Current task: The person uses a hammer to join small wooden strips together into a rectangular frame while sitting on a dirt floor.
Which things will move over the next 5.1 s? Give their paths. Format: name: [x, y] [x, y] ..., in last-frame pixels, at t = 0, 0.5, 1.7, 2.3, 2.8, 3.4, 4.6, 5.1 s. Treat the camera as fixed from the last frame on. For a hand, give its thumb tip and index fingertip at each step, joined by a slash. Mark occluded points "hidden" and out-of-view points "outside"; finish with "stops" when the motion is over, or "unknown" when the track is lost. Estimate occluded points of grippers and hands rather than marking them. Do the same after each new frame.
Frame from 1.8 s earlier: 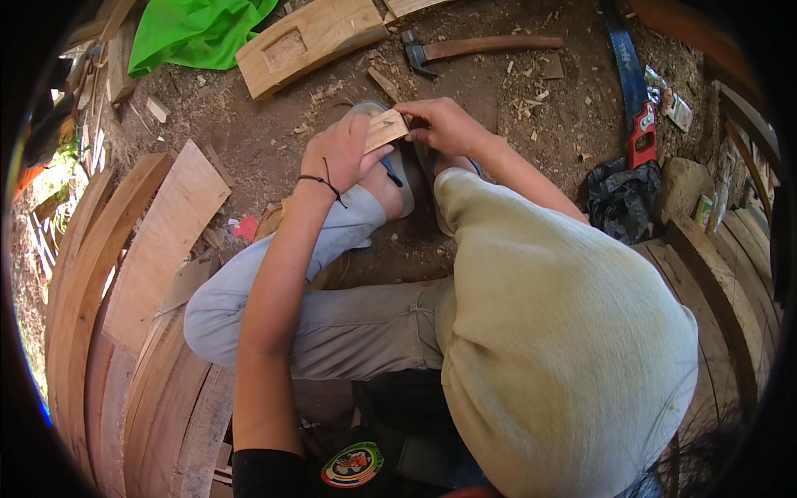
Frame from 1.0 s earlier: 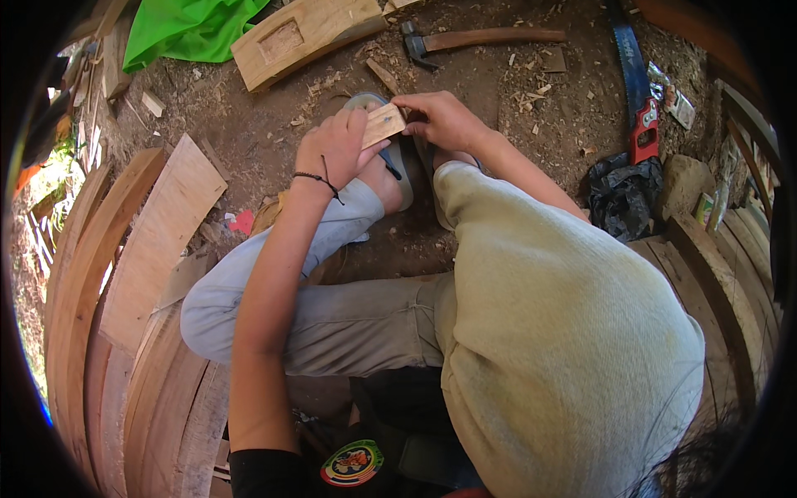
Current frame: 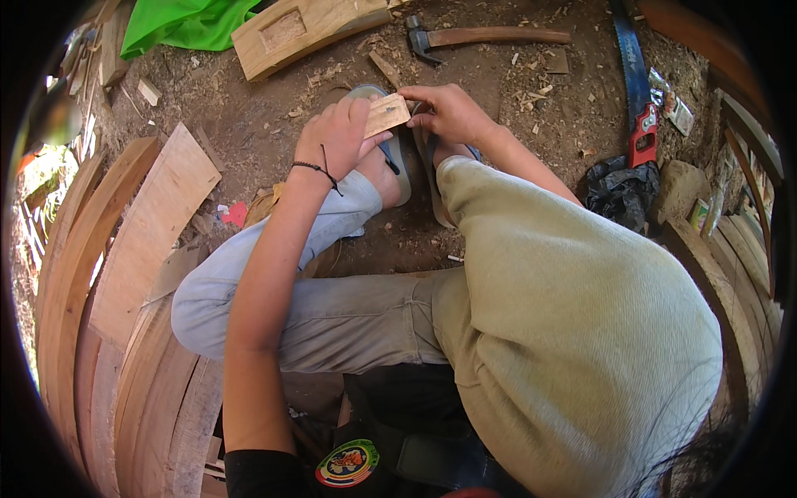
claw hammer with wooden handle: [476, 35] [476, 35] [491, 31] hidden [542, 235] [481, 186] [405, 63] [393, 73]
short pale wooden strip with nail: [380, 116] [381, 118] [386, 115] [378, 102] [390, 105] [377, 99] stops
left hand: [385, 134]/[366, 104] [386, 137]/[370, 104] [364, 121]/[372, 103] [354, 112]/[359, 95] [370, 110]/[378, 95] [353, 106]/[358, 90] [357, 109]/[361, 94] [359, 114]/[361, 99]
right hand: [411, 123]/[398, 94] [412, 123]/[396, 95] [521, 47]/[531, 36] unknown

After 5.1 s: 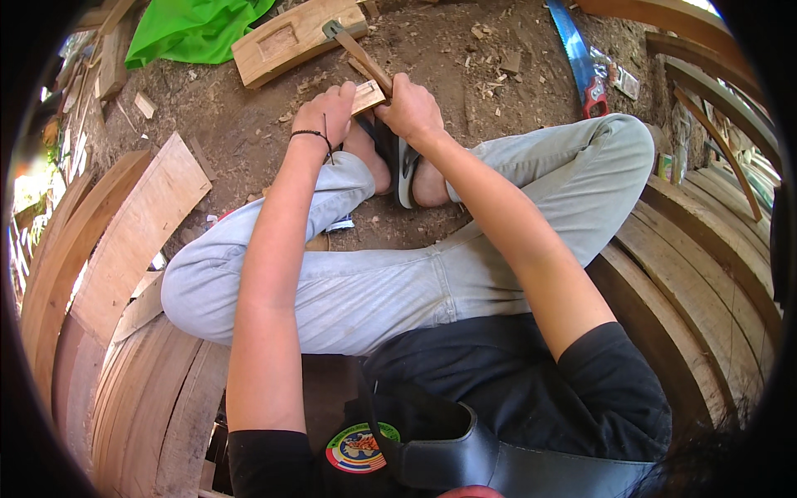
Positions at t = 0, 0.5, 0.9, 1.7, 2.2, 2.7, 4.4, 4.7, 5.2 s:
claw hammer with wooden handle: [372, 68] [374, 67] [375, 67] [377, 68] [379, 69] hidden [381, 72] [406, 62] [434, 100]

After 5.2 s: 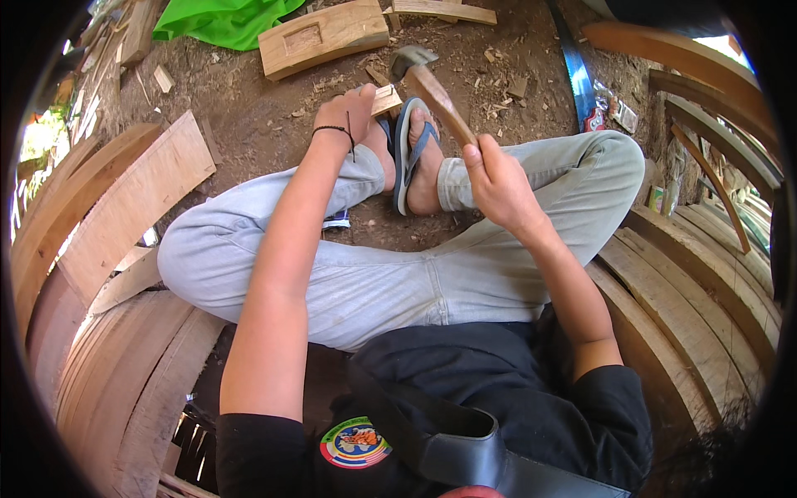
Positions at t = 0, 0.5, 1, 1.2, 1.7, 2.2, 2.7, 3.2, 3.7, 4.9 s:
claw hammer with wooden handle: [446, 111] [447, 110] [446, 106] [446, 101] [444, 110] [439, 106] [454, 77] [447, 95] [450, 79] [492, 61]
right hand: [468, 145]/[477, 153] [471, 149]/[482, 153] [466, 154]/[476, 155] [467, 146]/[479, 149] [467, 147]/[480, 150] [464, 140]/[476, 144] [468, 124]/[483, 131] [461, 136]/[478, 142] [468, 125]/[481, 131] [493, 102]/[497, 112]

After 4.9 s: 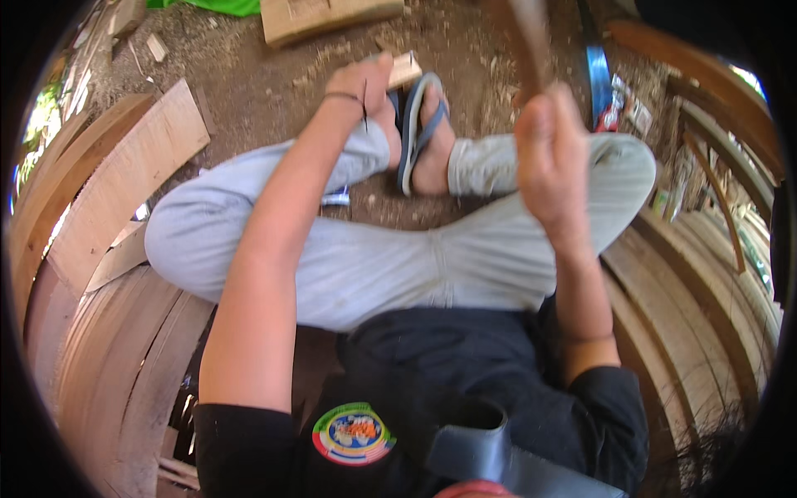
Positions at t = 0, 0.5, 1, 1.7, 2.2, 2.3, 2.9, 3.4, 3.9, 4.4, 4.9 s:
claw hammer with wooden handle: [533, 50] [675, 56] outside outside outside outside outside [492, 64] [486, 65] [465, 14] [462, 3]
short pale wooden strip with nail: [397, 72] [365, 34] outside outside outside outside outside outside outside outside outside
left hand: [382, 83]/[382, 67] [387, 51]/[376, 46] [378, 2]/outside outside [381, 1]/outside [380, 3]/outside [380, 1]/outside outside outside [401, 5]/outside [401, 7]/outside
right hand: [529, 95]/[529, 104] [680, 119]/[636, 109] outside [473, 4]/[474, 5] [463, 15]/[471, 18] [471, 6]/[477, 7] [482, 27]/[487, 34] [497, 91]/[507, 96] [490, 91]/[495, 95] [478, 41]/[483, 53] [473, 32]/[481, 37]

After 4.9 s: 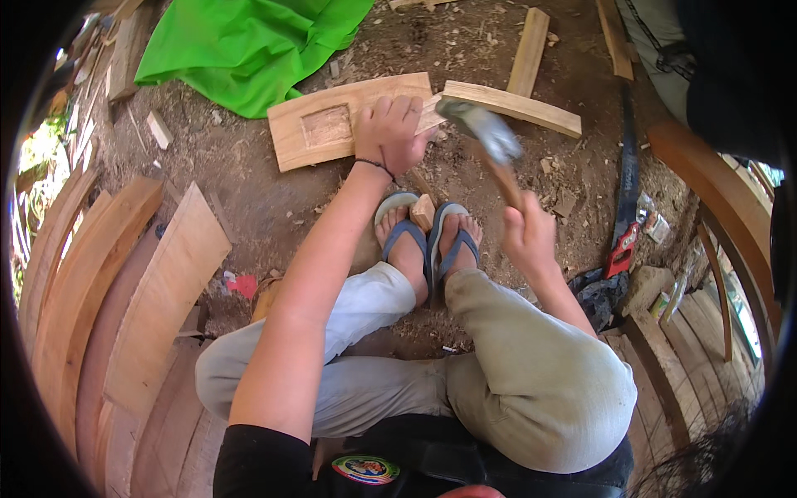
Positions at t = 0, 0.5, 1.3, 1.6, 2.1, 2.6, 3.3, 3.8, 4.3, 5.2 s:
claw hammer with wooden handle: [502, 174] [553, 215] [490, 164] [496, 157] [600, 201] [573, 164] [551, 197] stops
short pale wooden strip with nail: [421, 116] [427, 115] [423, 116] [426, 117] [424, 110] [411, 107] [356, 173] [386, 222] [396, 226] [414, 230]
narrow brown wooden strip: [423, 212] [423, 212] [423, 212] [423, 212] [423, 212] [423, 212] [423, 212] [418, 225] [434, 236] [446, 238]
left hand: [428, 130]/[421, 102] [431, 132]/[423, 104] [426, 132]/[419, 107] [427, 129]/[420, 106] [427, 127]/[420, 103] [425, 121]/[415, 101] [387, 173]/[384, 171] [397, 246]/[387, 200] [403, 251]/[393, 216] [412, 251]/[403, 217]
right hand: [507, 208]/[514, 202] [509, 209]/[513, 191] [499, 197]/[510, 186] [510, 195]/[521, 191] [526, 197]/[527, 193] [572, 198]/[577, 202] [538, 230]/[559, 167] [420, 234]/[419, 208] [436, 242]/[430, 219] [439, 240]/[442, 219]

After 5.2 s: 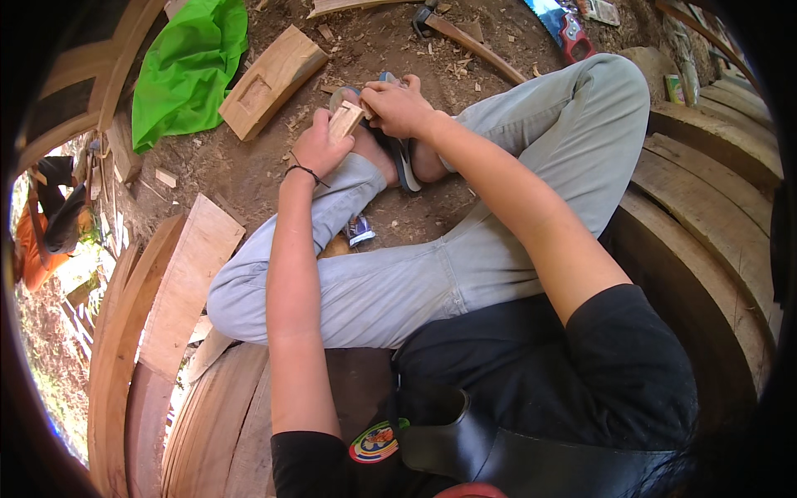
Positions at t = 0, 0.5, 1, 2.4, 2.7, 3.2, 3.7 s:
claw hammer with wooden handle: [471, 44] [471, 44] [468, 42] [426, 9] [407, 37] [397, 61] [409, 67]
short pale wooden strip with nail: [342, 122] [343, 117] [340, 116] [358, 112] [355, 112] [358, 107] [364, 104]
left hand: [349, 137]/[331, 119] [344, 132]/[335, 114] [342, 127]/[334, 112] [348, 126]/[339, 107] [349, 124]/[342, 101] [350, 118]/[346, 105] [353, 113]/[351, 92]
right hand: [375, 123]/[366, 105] [374, 124]/[355, 96] [481, 59]/[491, 42] [420, 28]/[429, 31] [422, 76]/[441, 87] [421, 125]/[425, 99] [419, 135]/[426, 106]

